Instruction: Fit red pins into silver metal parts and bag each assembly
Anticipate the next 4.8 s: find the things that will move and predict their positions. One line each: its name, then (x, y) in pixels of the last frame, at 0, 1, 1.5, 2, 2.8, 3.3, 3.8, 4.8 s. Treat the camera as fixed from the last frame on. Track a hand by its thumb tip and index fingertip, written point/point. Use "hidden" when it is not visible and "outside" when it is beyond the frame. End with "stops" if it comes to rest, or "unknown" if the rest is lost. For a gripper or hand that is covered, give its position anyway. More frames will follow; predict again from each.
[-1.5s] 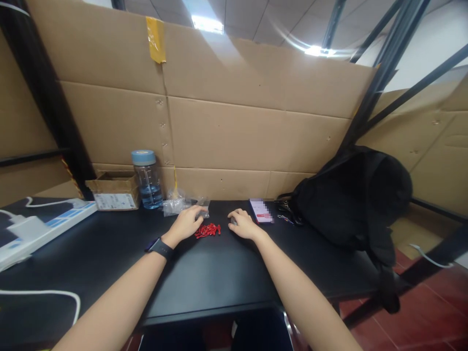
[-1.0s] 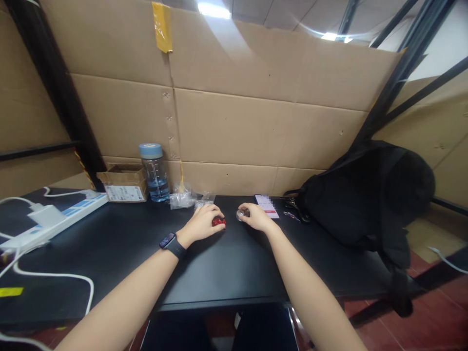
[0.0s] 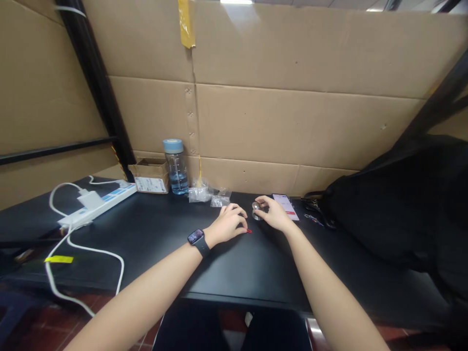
silver metal disc: (256, 207) (243, 206) (242, 205) (243, 206) (241, 210) (254, 230) stops
silver metal disc: hidden hidden hidden hidden hidden hidden (257, 215) (250, 204)
red pin: (249, 231) (239, 208) (239, 206) (242, 207) (245, 210) (256, 225) (258, 229) (258, 229)
red pin: hidden hidden hidden hidden hidden hidden (241, 220) (243, 210)
left hand: (249, 232)/(247, 231) (241, 208)/(240, 211) (239, 205)/(241, 206) (241, 206)/(241, 207) (245, 213)/(245, 207) (239, 226)/(241, 215) (241, 220)/(242, 222) (244, 211)/(243, 210)
right hand: (257, 212)/(255, 202) (243, 214)/(245, 202) (241, 215)/(244, 203) (242, 213)/(248, 206) (246, 208)/(245, 211) (257, 223)/(257, 226) (259, 219)/(255, 210) (252, 213)/(250, 201)

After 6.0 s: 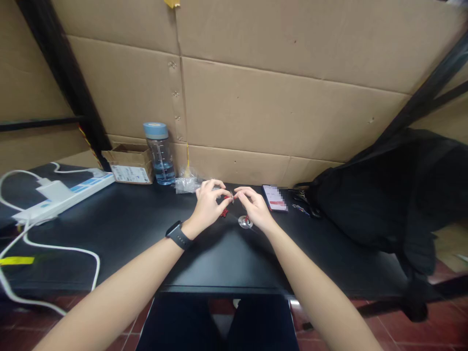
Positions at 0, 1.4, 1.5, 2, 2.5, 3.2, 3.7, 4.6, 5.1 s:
silver metal disc: (245, 222) (240, 212) (239, 202) (238, 204) (235, 202) (244, 192) (250, 191) (259, 228) (265, 235)
silver metal disc: (233, 196) (230, 202) (230, 202) (235, 203) (232, 202) (242, 192) (248, 190) (257, 230) (263, 237)
red pin: (247, 219) (244, 208) (245, 201) (243, 200) (238, 202) (248, 194) (255, 193) (263, 225) hidden
red pin: (230, 198) (225, 200) (226, 199) (231, 200) (228, 199) (238, 191) (244, 190) hidden hidden
small clear plastic bag: hidden hidden hidden hidden hidden (213, 189) (211, 191) (249, 223) (249, 226)
left hand: (231, 198)/(231, 198) (226, 199)/(227, 200) (229, 200)/(228, 201) (237, 203)/(233, 204) (234, 201)/(230, 201) (216, 193)/(216, 191) (209, 197)/(214, 194) (249, 234)/(245, 225) (248, 251)/(258, 241)
right hand: (238, 194)/(234, 199) (244, 210)/(245, 211) (243, 201)/(244, 202) (238, 200)/(240, 201) (235, 202)/(232, 192) (240, 201)/(240, 185) (247, 199)/(247, 183) (265, 241)/(257, 227) (270, 248)/(265, 229)

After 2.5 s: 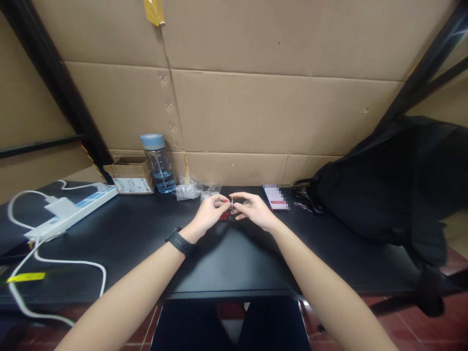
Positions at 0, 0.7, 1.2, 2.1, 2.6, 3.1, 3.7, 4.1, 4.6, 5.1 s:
silver metal disc: (233, 205) (242, 195) (249, 192) (260, 229) (267, 236) (265, 235) (260, 230) (257, 232) hidden hidden
silver metal disc: (231, 205) (241, 195) (247, 192) (258, 232) (266, 238) (264, 237) (259, 232) (256, 235) hidden hidden
red pin: (237, 205) (246, 196) (253, 194) (264, 226) hidden hidden hidden hidden hidden hidden
red pin: (227, 203) (236, 194) (243, 192) hidden hidden hidden hidden hidden hidden hidden
small clear plastic bag: hidden (213, 194) (211, 196) (250, 224) (250, 227) (250, 227) (247, 225) stops
left hand: (234, 204)/(230, 204) (216, 197)/(216, 196) (209, 202)/(214, 198) (251, 236)/(246, 227) (251, 253)/(260, 243) (249, 265)/(262, 245) (249, 268)/(262, 248) (249, 268)/(262, 246) (248, 266)/(259, 245) (244, 259)/(255, 243)
right hand: (234, 206)/(231, 195) (240, 204)/(238, 187) (246, 200)/(245, 185) (266, 242)/(258, 229) (273, 249)/(267, 230) (271, 250)/(266, 231) (262, 248)/(263, 231) (267, 240)/(257, 225) (255, 232)/(247, 218) (249, 223)/(241, 214)

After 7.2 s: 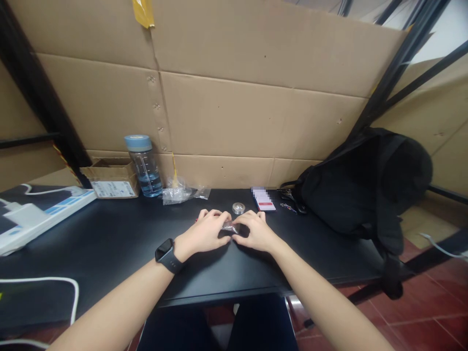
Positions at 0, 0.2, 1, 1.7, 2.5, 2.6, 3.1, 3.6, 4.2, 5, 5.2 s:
silver metal disc: hidden hidden hidden hidden (236, 207) (236, 207) (236, 207) (236, 207) (236, 207) (220, 204) (220, 203)
small clear plastic bag: (230, 227) (231, 225) (231, 213) (232, 191) stops
left hand: (229, 236)/(231, 226) (223, 228)/(226, 224) (226, 213)/(223, 201) (210, 212)/(211, 211) (214, 217)/(213, 220) (214, 217)/(213, 221) (213, 203)/(213, 205) (214, 205)/(215, 204) (216, 206)/(216, 209) (218, 206)/(220, 207) (216, 204)/(218, 206)
right hand: (234, 236)/(233, 228) (235, 227)/(233, 226) (239, 217)/(240, 203) (238, 191)/(238, 188) (240, 213)/(235, 206) (240, 213)/(235, 206) (238, 210)/(234, 203) (239, 212)/(236, 202) (240, 211)/(238, 205) (221, 214)/(223, 204) (221, 210)/(225, 201)

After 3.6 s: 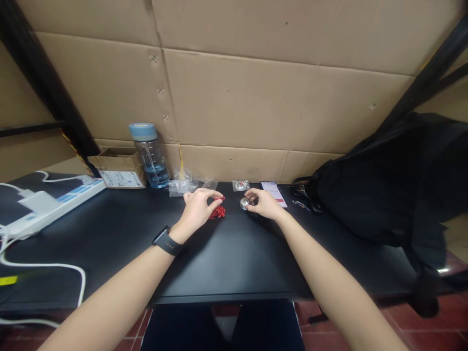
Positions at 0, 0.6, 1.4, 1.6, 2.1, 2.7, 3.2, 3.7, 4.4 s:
silver metal disc: (244, 203) (245, 202) (228, 199) (227, 199) (230, 200) (231, 212) (240, 227) stops
red pin: (221, 199) (224, 201) (224, 199) (225, 199) (228, 201) (235, 208) (242, 224) stops
red pin: hidden hidden hidden hidden hidden hidden hidden (220, 200) (222, 212)
left hand: (221, 199)/(223, 198) (223, 201)/(223, 204) (226, 202)/(227, 203) (224, 199)/(225, 201) (226, 199)/(227, 200) (220, 203)/(223, 199) (217, 210)/(219, 210) (216, 203)/(216, 204) (221, 216)/(221, 214)
right hand: (247, 207)/(245, 198) (248, 206)/(246, 200) (228, 210)/(231, 199) (229, 206)/(233, 197) (232, 200)/(236, 192) (239, 208)/(238, 203) (247, 208)/(244, 201) (249, 207)/(246, 201) (242, 206)/(242, 200)

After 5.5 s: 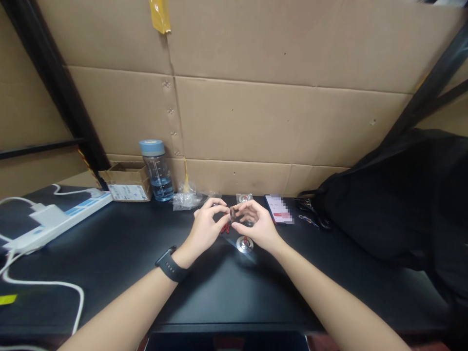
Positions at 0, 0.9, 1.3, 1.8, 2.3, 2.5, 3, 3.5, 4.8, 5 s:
silver metal disc: (245, 245) (245, 245) (245, 245) (245, 245) (243, 244) (240, 231) (236, 219) (235, 218) (243, 210) (248, 206)
silver metal disc: (233, 214) (236, 215) (235, 222) (238, 228) (218, 202) (218, 206) (233, 218) (233, 218) (242, 210) (246, 206)
red pin: (246, 242) (246, 242) (246, 242) (246, 242) (246, 239) hidden hidden hidden (249, 210) (253, 208)
red pin: (229, 214) (235, 216) (238, 218) (236, 222) (214, 200) (216, 205) (230, 216) (230, 217) (238, 210) (243, 207)
left hand: (230, 215)/(231, 215) (231, 215)/(231, 217) (230, 211)/(231, 213) (236, 223)/(237, 224) (213, 201)/(214, 204) (217, 205)/(217, 208) (233, 217)/(233, 219) (234, 217)/(234, 219) (225, 211)/(224, 208) (227, 217)/(228, 213)
right hand: (234, 226)/(239, 212) (237, 216)/(241, 206) (238, 219)/(240, 215) (241, 217)/(241, 215) (247, 242)/(247, 243) (245, 226)/(244, 230) (239, 217)/(238, 218) (233, 231)/(231, 211) (242, 219)/(241, 204) (246, 216)/(245, 201)

